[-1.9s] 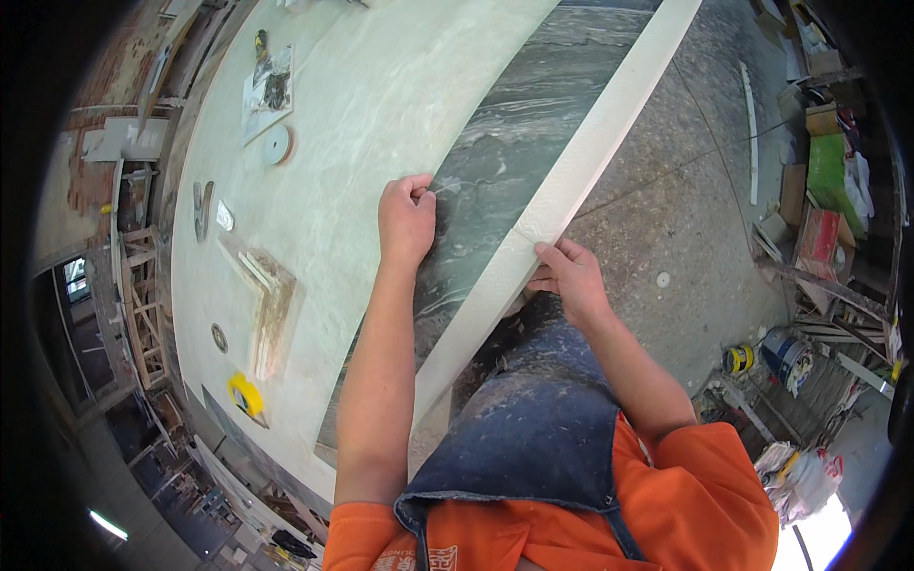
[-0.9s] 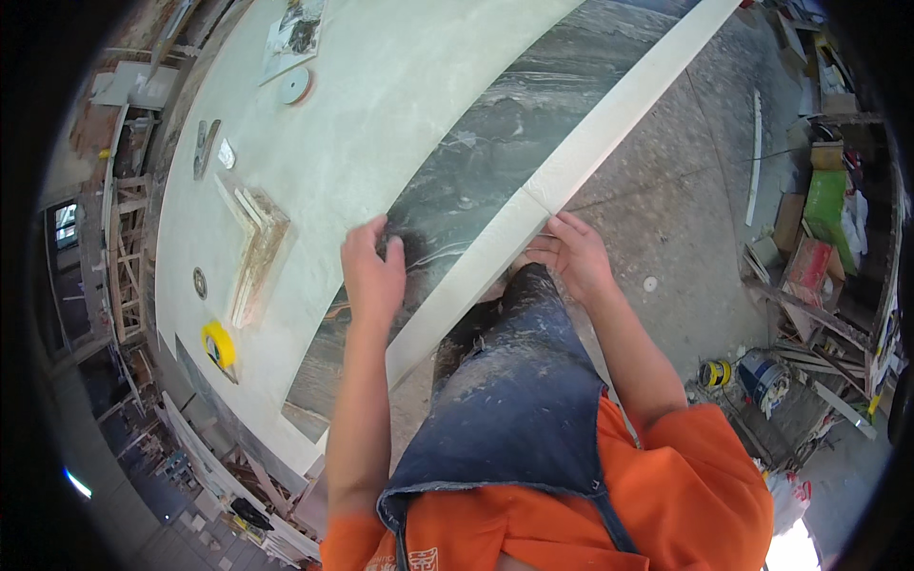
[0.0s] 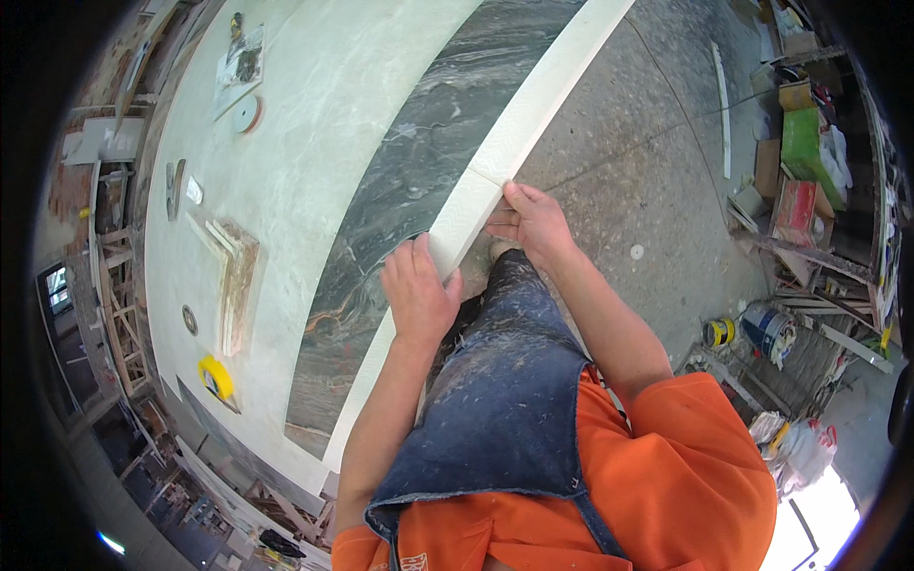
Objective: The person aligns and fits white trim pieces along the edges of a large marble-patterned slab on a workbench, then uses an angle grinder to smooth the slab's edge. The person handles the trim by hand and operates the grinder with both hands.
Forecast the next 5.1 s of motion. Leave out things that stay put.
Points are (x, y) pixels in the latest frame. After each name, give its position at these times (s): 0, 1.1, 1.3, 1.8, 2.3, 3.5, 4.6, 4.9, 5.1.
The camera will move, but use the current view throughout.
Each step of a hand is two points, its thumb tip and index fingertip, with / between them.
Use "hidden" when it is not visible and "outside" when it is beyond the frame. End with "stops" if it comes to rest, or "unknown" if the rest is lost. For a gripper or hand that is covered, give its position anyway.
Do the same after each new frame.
short dark marble slab with white folded edge: (236, 450) (236, 450) (236, 450) (236, 450) (236, 450) (268, 462) (248, 467) stops
left hand: (454, 273)/(424, 233) (460, 278)/(428, 235) (466, 283)/(427, 236) (354, 400)/(327, 407) (391, 484)/(391, 491) (279, 460)/(281, 458) (237, 438)/(229, 431) (233, 438)/(231, 434) (229, 437)/(229, 433)
right hand: (507, 183)/(490, 190) (509, 181)/(493, 190) (510, 180)/(497, 190) (524, 163)/(517, 164) (531, 154)/(526, 160) (462, 492)/(464, 487) (341, 503)/(342, 500) (340, 507)/(341, 500) (343, 512)/(340, 507)

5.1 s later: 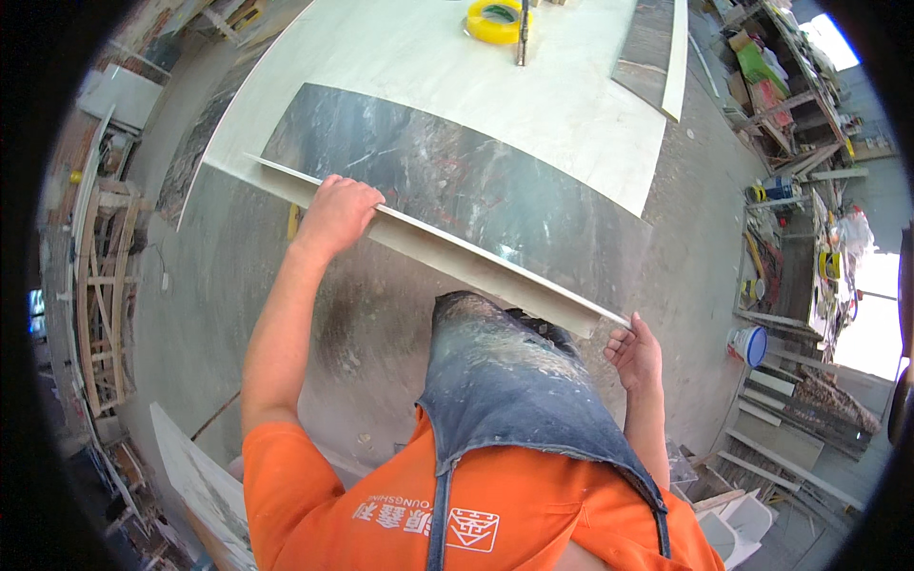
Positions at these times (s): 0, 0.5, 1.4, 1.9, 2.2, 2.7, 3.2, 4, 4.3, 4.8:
short dark marble slab with white folded edge: (457, 200) (452, 187) (520, 232) (602, 226) (609, 221) (616, 199) stops
left hand: (369, 212)/(376, 199) (374, 160)/(377, 139) (267, 259)/(265, 269) (389, 445)/(393, 449) (441, 463)/(447, 458) (449, 470)/(451, 461) (451, 466)/(456, 462) (449, 468)/(454, 461) (447, 467)/(451, 461) (440, 464)/(444, 454)
right hand: (637, 314)/(619, 320) (619, 316)/(613, 310) (669, 268)/(664, 263) (663, 167)/(655, 163) (655, 142)/(647, 134) (651, 139)/(644, 130) (655, 137)/(651, 129) stops

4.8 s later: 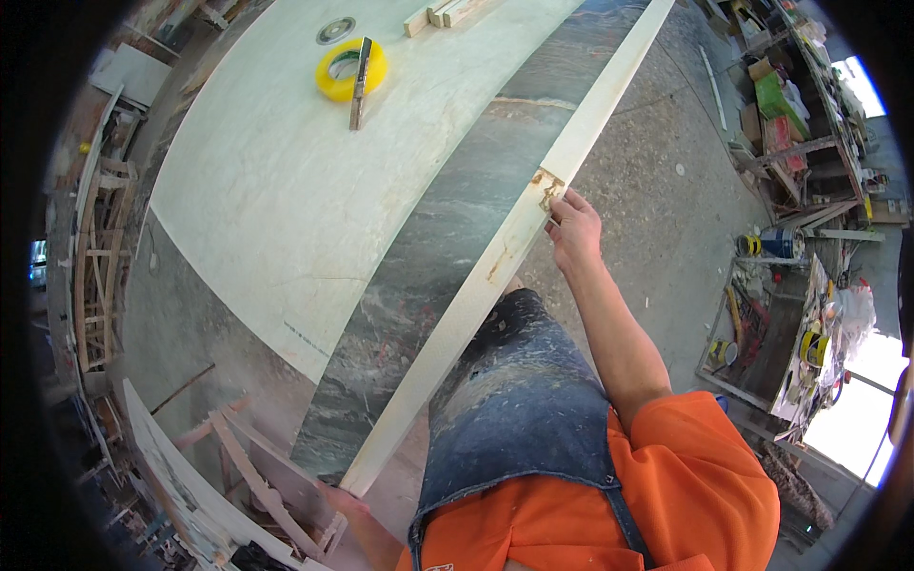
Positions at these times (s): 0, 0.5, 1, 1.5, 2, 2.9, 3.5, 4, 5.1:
short dark marble slab with white folded edge: (433, 297) (430, 299) (427, 301) (433, 295) (474, 250) (483, 233) (463, 244) (432, 292) (428, 293)
left hand: (314, 481)/(328, 472) (316, 487)/(329, 480) (319, 491)/(326, 480) (310, 340)/(290, 332) (452, 133)/(450, 130) (438, 158)/(440, 147) (314, 289)/(295, 278) (302, 470)/(311, 468) (300, 460)/(302, 465)
right hand: (553, 198)/(551, 184) (550, 198)/(549, 184) (549, 197)/(547, 184) (549, 187)/(540, 189) (538, 195)/(528, 200) (543, 192)/(530, 202) (543, 193)/(531, 201) (558, 181)/(545, 189) (555, 183)/(543, 190)

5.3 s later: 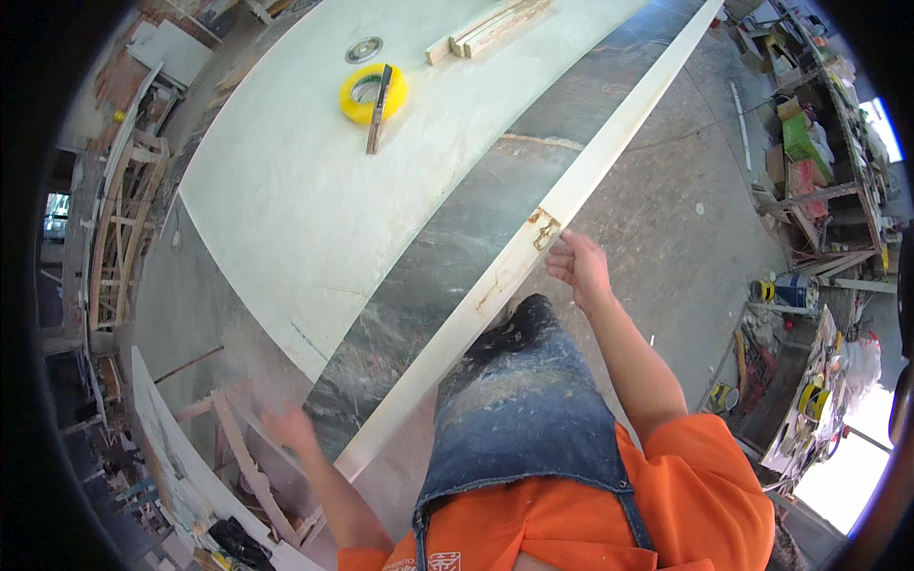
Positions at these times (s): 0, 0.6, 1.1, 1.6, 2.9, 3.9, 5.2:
left hand: (284, 402)/(263, 402) (464, 180)/(446, 169) (533, 251)/(517, 206) (531, 258)/(520, 209) (529, 238)/(519, 212) (581, 154)/(565, 125) (680, 58)/(663, 31)
right hand: (566, 232)/(558, 237) (620, 295)/(610, 298) (655, 246)/(646, 250) (595, 214)/(589, 184) (567, 214)/(547, 185) (684, 194)/(676, 188) (700, 62)/(691, 70)

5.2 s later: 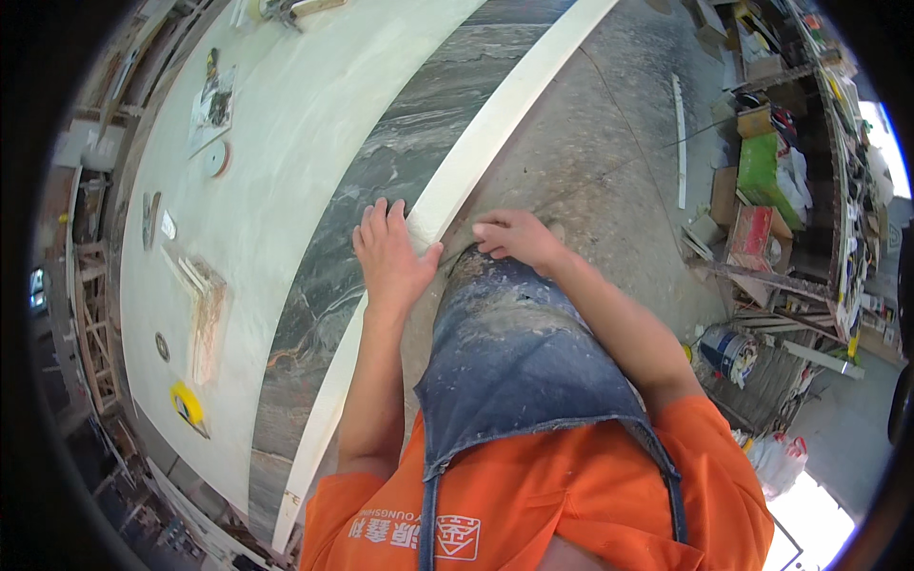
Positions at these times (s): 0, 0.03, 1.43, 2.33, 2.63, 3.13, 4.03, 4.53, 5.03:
left hand: (433, 246)/(396, 202) (433, 247)/(396, 203) (420, 260)/(394, 230) (407, 250)/(397, 231) (406, 250)/(397, 233) (412, 228)/(400, 209) (558, 70)/(533, 33) (568, 59)/(532, 20) (565, 63)/(534, 28)
right hand: (481, 230)/(479, 231) (472, 226)/(470, 227) (436, 215)/(438, 227) (437, 216)/(443, 227) (442, 214)/(447, 225) (545, 214)/(540, 224) (666, 109)/(651, 113) (618, 22)/(605, 32) (603, 15)/(594, 21)

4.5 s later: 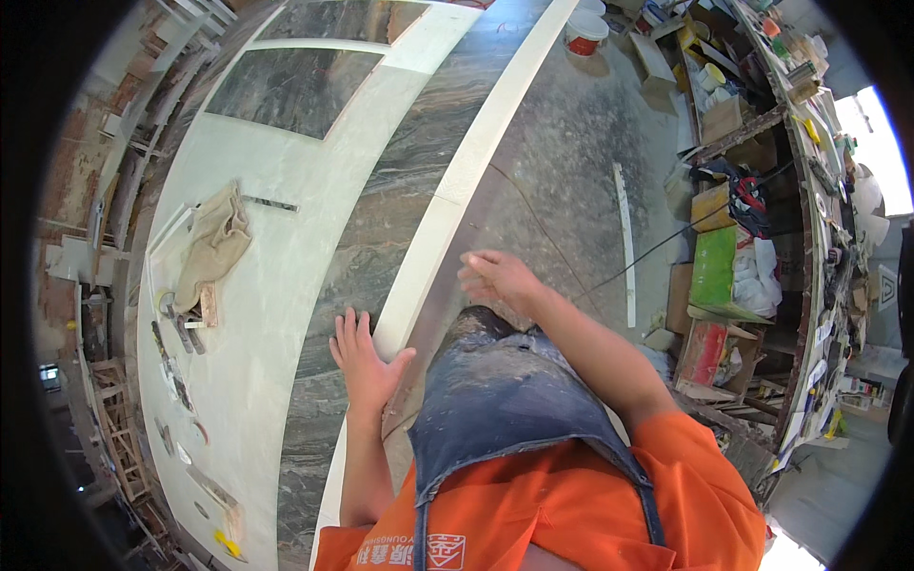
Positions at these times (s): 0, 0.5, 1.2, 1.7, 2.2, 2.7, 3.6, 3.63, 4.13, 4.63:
corded angle grinder: hidden hidden hidden hidden hidden (839, 170) hidden hidden hidden (709, 487)
left hand: (407, 353)/(362, 316) (405, 361)/(367, 324) (438, 223)/(428, 201) (436, 222)/(432, 209) (429, 222)/(425, 212) (411, 208)/(402, 200) (607, 326)/(589, 329) (608, 325)/(591, 328) (609, 337)/(592, 339) (633, 348)/(600, 321)
right hand: (470, 258)/(463, 262) (455, 243)/(447, 252) (470, 225)/(468, 216) (456, 260)/(462, 224) (458, 259)/(454, 233) (643, 197)/(634, 193) (770, 131)/(765, 137) (765, 126)/(760, 132) (751, 126)/(741, 126) (651, 364)/(621, 343)

